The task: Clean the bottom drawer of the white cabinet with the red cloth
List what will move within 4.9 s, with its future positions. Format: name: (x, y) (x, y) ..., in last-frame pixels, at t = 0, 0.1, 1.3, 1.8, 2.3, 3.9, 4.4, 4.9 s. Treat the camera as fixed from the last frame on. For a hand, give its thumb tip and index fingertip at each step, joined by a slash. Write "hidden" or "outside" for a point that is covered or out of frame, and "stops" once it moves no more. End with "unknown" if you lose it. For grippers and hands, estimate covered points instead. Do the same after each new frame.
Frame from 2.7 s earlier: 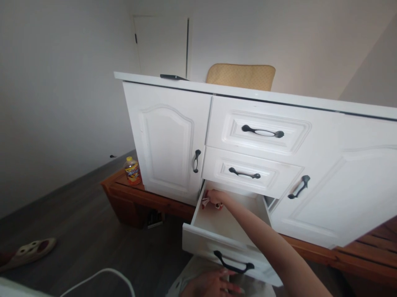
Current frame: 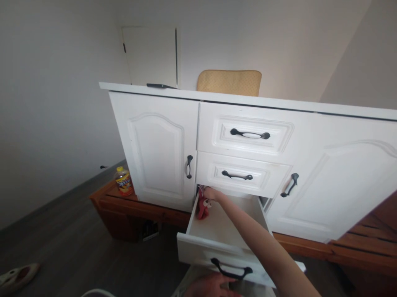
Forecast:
red patterned cloth: (203, 206) (201, 218) (204, 196) (245, 202) (259, 247) hidden hidden hidden
white drawer with black handle: (228, 261) (228, 261) (228, 261) (228, 261) (228, 261) (227, 212) (229, 207) (227, 206)
left hand: (223, 281)/(233, 284) (223, 276)/(234, 285) (223, 290)/(233, 286) (216, 275)/(230, 284) (217, 274)/(232, 284) (226, 210)/(225, 218) (223, 205)/(224, 217) (218, 256)/(214, 235)
right hand: (193, 198)/(196, 196) (196, 211)/(199, 211) (206, 199)/(202, 198) (239, 203)/(238, 201) (260, 250)/(261, 252) unknown

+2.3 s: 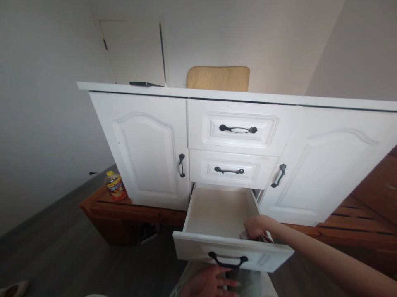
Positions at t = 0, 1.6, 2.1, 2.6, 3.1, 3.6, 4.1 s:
red patterned cloth: (254, 236) hidden hidden hidden (249, 195) (194, 199) (248, 208)
white drawer with black handle: (230, 253) (224, 206) (225, 201) stops
left hand: (216, 265)/(231, 272) (222, 204)/(222, 212) (219, 199)/(221, 211) (217, 248)/(213, 229) (216, 246)/(213, 227) (213, 244)/(211, 230) (216, 244)/(213, 227)

